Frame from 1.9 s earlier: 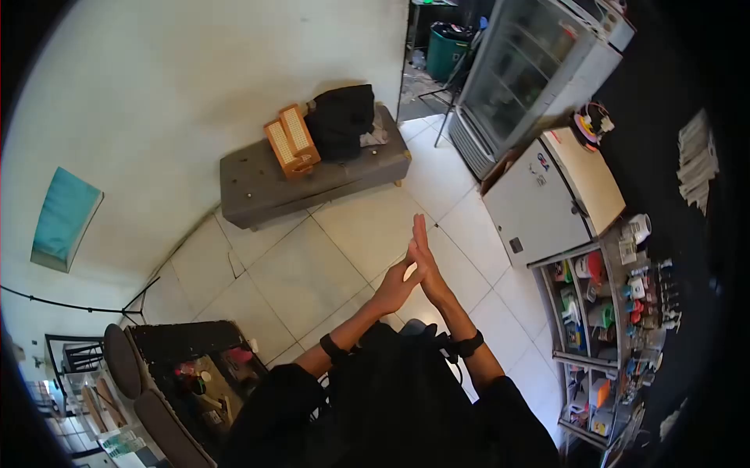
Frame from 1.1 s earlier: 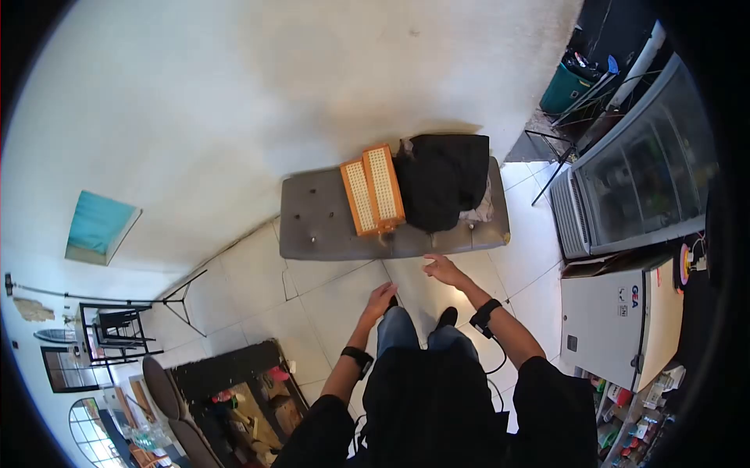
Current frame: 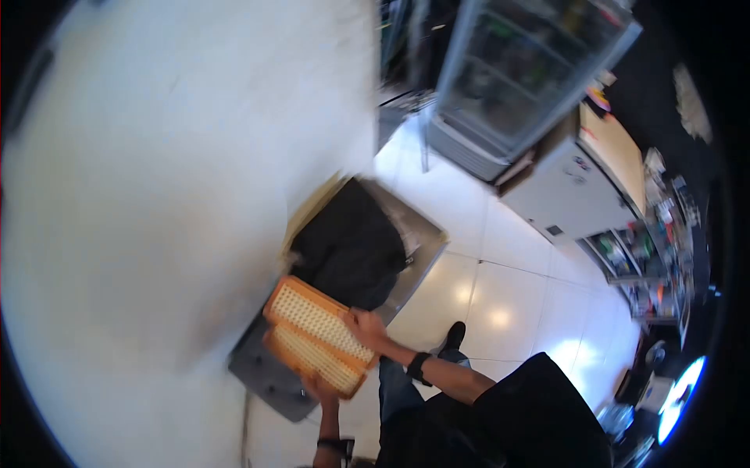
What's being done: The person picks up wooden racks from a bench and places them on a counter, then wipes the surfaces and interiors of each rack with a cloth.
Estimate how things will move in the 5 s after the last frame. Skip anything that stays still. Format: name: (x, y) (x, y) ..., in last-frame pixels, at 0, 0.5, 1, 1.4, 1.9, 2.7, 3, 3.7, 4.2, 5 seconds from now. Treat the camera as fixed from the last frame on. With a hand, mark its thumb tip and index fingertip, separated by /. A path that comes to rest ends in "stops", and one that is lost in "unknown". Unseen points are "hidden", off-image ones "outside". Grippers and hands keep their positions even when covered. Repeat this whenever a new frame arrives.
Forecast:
wooden two-tier rack with perforated shelves: (319, 322) (536, 288) (647, 253) (667, 203) (644, 166) stops
wooden two-tier rack with perforated shelves: (309, 360) (460, 329) (666, 200) (665, 144) (641, 137) (628, 139) (634, 138) stops
left hand: (315, 373)/(310, 367) (451, 368)/(435, 338) (668, 192)/(663, 191) (665, 135)/(662, 139) (642, 128)/(640, 130) (629, 125)/(623, 119) (686, 173)/(682, 167) (704, 275)/(700, 278) (702, 303)/(701, 302) (696, 288)/(696, 285)
right hand: (344, 314)/(351, 318) (574, 292)/(561, 299) (663, 271)/(655, 276) (681, 219)/(676, 219) (661, 176)/(658, 178) (666, 182)/(666, 186) (687, 193)/(686, 191) (695, 282)/(695, 281) (693, 301)/(693, 299) (686, 284)/(686, 283)

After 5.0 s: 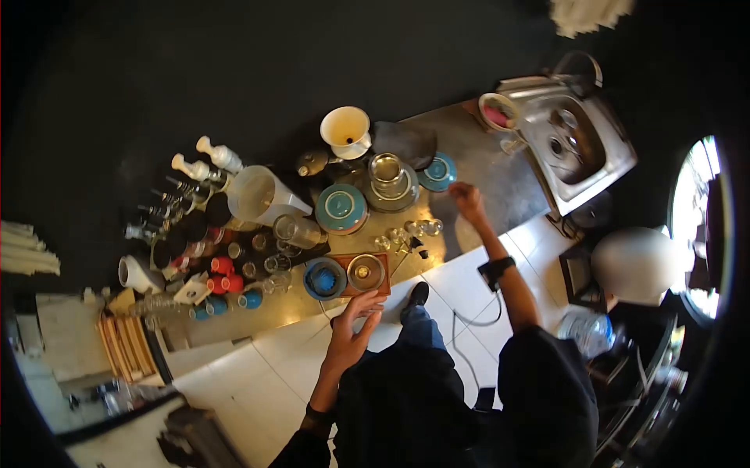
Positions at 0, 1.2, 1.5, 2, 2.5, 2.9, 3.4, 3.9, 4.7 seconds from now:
yellow and gray cloth: (404, 143) (267, 444) (230, 448) (166, 408) (112, 369) (83, 341) (124, 355) (128, 358) (123, 354)
left hand: (381, 314)/(378, 294) (239, 452)/(236, 427) (247, 459)/(250, 446) (160, 424)/(159, 418) (105, 397)/(104, 392) (77, 374)/(71, 368) (126, 377)/(119, 369) (126, 377)/(121, 366) (127, 379)/(126, 369)
right hand: (453, 189)/(452, 187) outside (204, 460)/(206, 455) (129, 414)/(130, 412) (80, 373)/(84, 371) (57, 357)/(58, 354) (122, 373)/(115, 362) stops

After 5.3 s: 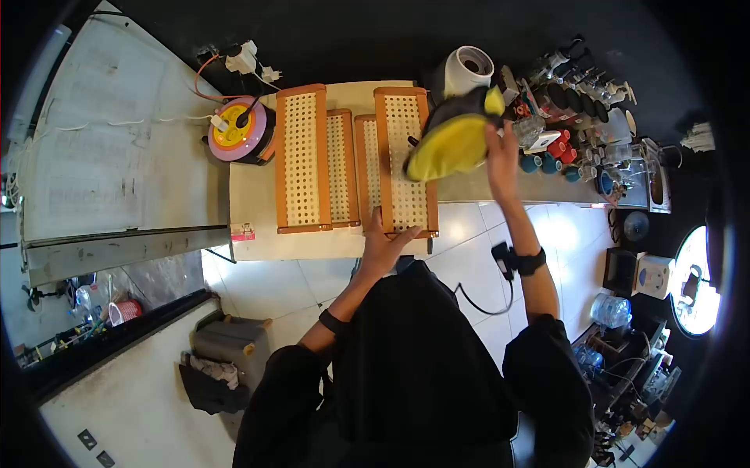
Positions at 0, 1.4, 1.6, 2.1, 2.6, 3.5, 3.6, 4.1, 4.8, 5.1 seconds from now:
yellow and gray cloth: (452, 138) (396, 139) (397, 139) (442, 62) (408, 116) (433, 195) (439, 208) (434, 204) (435, 193) (437, 140)
left hand: (417, 227)/(400, 207) (418, 227)/(399, 209) (419, 224)/(402, 210) (419, 226)/(403, 209) (417, 221)/(405, 209) (407, 220)/(397, 214) (394, 223)/(387, 218) (399, 219)/(389, 207) (390, 222)/(384, 216) (388, 222)/(380, 218)
right hand: (483, 130)/(483, 125) (415, 152)/(399, 139) (412, 159)/(392, 143) (445, 83)/(434, 59) (427, 146)/(412, 132) (454, 212)/(444, 197) (457, 221)/(448, 205) (442, 192)/(429, 198) (431, 223)/(420, 213) (427, 170)/(419, 158)

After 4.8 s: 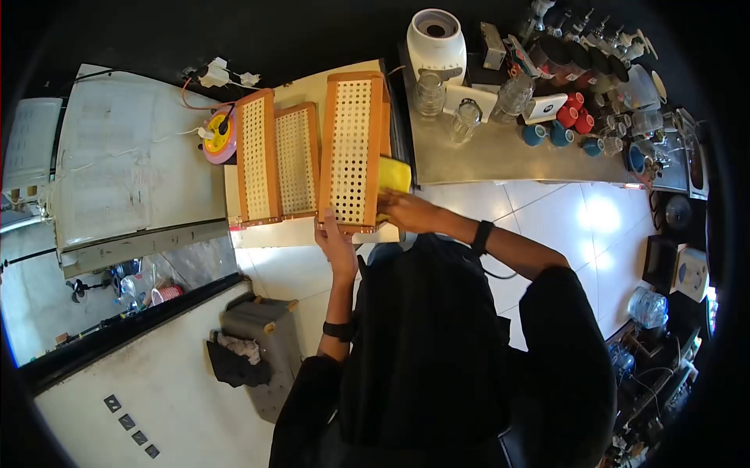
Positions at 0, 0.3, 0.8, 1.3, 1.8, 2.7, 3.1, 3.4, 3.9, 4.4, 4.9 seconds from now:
wooden two-tier rack with perforated shelves: (354, 150) (354, 150) (352, 148) (339, 146) (325, 164) (327, 175) (314, 153) (299, 128) (319, 133) (286, 123) (294, 136)
yellow and gray cloth: (394, 178) (396, 120) (410, 199) (424, 168) (389, 170) (364, 144) (352, 131) (315, 189) (353, 118) (431, 148) (513, 22)
left hand: (326, 213)/(330, 206) (326, 213)/(329, 208) (346, 218)/(335, 211) (363, 213)/(349, 213) (332, 250)/(313, 242) (242, 288)/(259, 223) (202, 298)/(230, 205) (184, 295)/(224, 218) (209, 291)/(252, 231) (183, 269)/(224, 217) (164, 323)/(190, 241)
right hand: (390, 210)/(378, 200) (386, 154)/(379, 141) (423, 178)/(405, 185) (448, 154)/(426, 152) (340, 216)/(330, 195) (371, 162)/(356, 146) (377, 119)/(364, 104) (368, 224)/(357, 210) (383, 106)/(369, 82) (486, 136)/(472, 132) (506, 26)/(483, 6)

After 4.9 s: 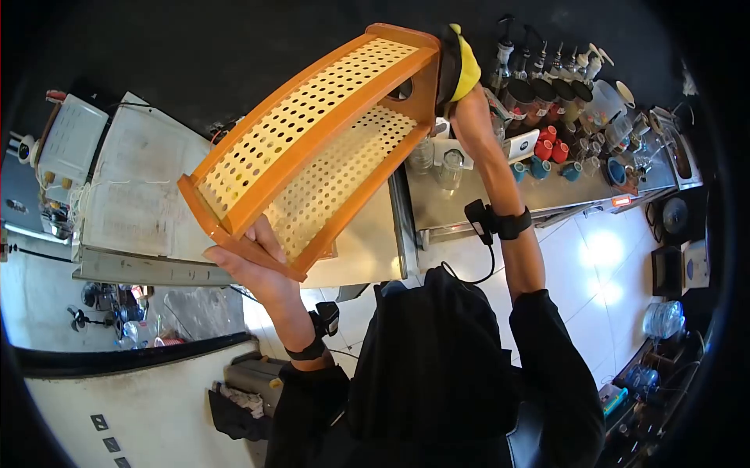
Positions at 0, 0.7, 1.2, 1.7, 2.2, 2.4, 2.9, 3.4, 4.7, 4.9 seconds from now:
wooden two-tier rack with perforated shelves: (319, 149) (304, 156) (303, 161) (310, 166) (326, 139) (331, 151) (338, 153) (320, 170) (267, 175) (266, 165)
yellow and gray cloth: (458, 68) (417, 86) (411, 109) (461, 117) (348, 199) (367, 212) (409, 158) (399, 190) (504, 161) (389, 227)
left hand: (207, 251)/(241, 203) (208, 257)/(254, 225) (221, 258)/(267, 243) (201, 267)/(220, 203) (240, 227)/(273, 207) (278, 225)/(312, 215) (375, 262)/(374, 229) (328, 203)/(286, 172) (280, 229)/(250, 208) (304, 226)/(247, 204)
right hand: (453, 72)/(438, 62) (429, 102)/(425, 76) (407, 120)/(410, 111) (445, 128)/(438, 118) (355, 250)/(339, 239) (371, 226)/(355, 206) (388, 172)/(380, 154) (385, 216)/(380, 201) (463, 205)/(461, 178) (414, 259)/(398, 235)

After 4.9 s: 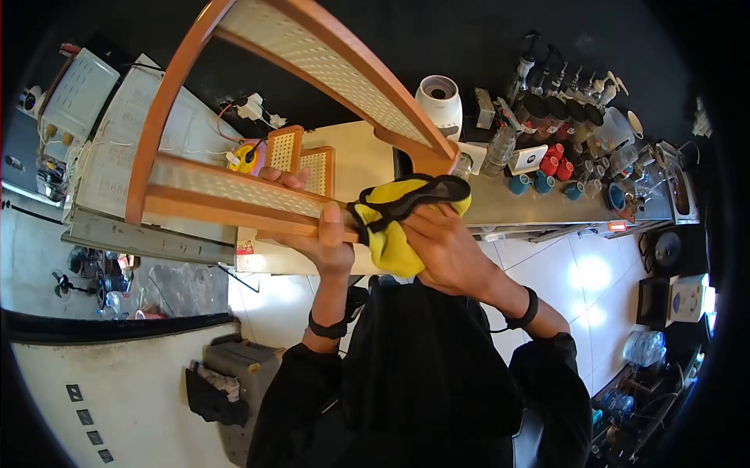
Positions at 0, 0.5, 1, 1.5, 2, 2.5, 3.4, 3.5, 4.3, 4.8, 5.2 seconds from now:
wooden two-tier rack with perforated shelves: (293, 135) (327, 129) (329, 128) (286, 151) (336, 171) (357, 182) (369, 208) (368, 209) (396, 206) (380, 209) (387, 220)
yellow and gray cloth: (404, 216) (403, 185) (408, 187) (521, 170) (467, 162) (395, 117) (468, 174) (465, 213) (444, 103) (453, 154) (434, 161)
left hand: (325, 202)/(264, 173) (381, 211)/(291, 178) (393, 224)/(363, 191) (316, 225)/(260, 169) (274, 216)/(292, 173) (301, 213)/(308, 187) (299, 226)/(324, 178) (294, 229)/(321, 182) (367, 266)/(329, 185) (376, 256)/(326, 180) (392, 257)/(348, 189)
right hand: (425, 252)/(413, 225) (422, 213)/(405, 183) (430, 219)/(420, 194) (523, 177)/(518, 162) (477, 174)/(467, 153) (425, 152)/(409, 118) (459, 155)/(436, 156) (458, 185)/(437, 188) (459, 111)/(447, 101) (474, 197)/(453, 158) (437, 219)/(416, 177)

